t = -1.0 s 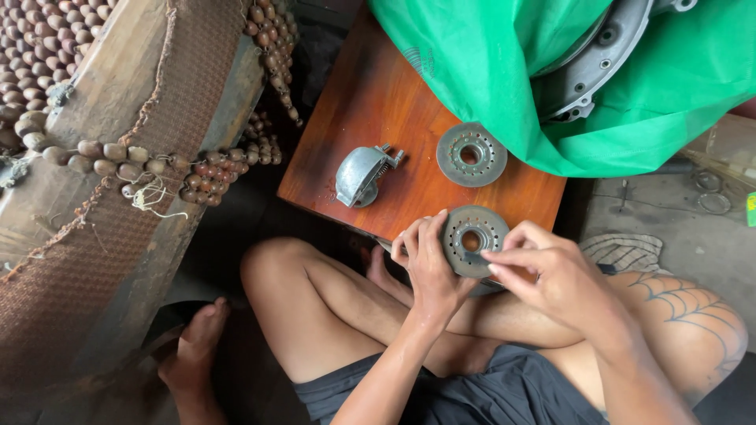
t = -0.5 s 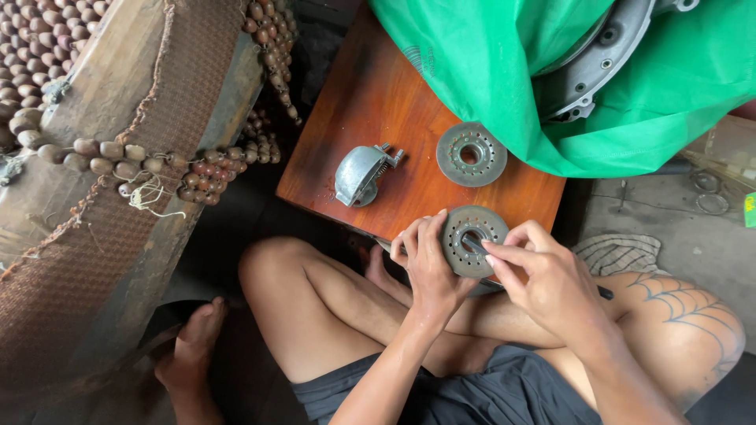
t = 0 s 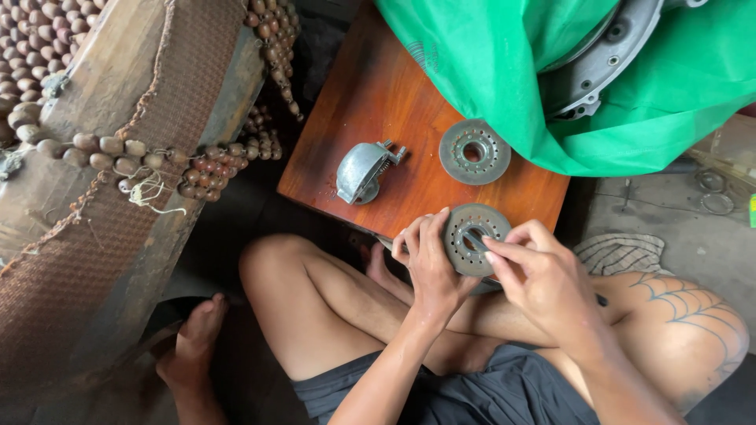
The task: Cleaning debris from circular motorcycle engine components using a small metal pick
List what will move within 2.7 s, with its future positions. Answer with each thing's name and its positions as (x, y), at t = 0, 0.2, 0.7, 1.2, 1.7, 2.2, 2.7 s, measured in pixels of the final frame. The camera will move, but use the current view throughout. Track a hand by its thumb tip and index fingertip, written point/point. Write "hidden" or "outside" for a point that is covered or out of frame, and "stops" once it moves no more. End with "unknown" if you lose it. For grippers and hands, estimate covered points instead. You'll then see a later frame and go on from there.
small dark metal pick: (480, 243) (481, 244) (494, 241) (489, 235) (497, 238) (496, 230) (496, 221)
right hand: (494, 260)/(485, 251) (497, 258)/(486, 248) (514, 257)/(507, 242) (509, 253)/(502, 242) (509, 251)/(500, 241) (511, 243)/(501, 232) (511, 242)/(505, 230)

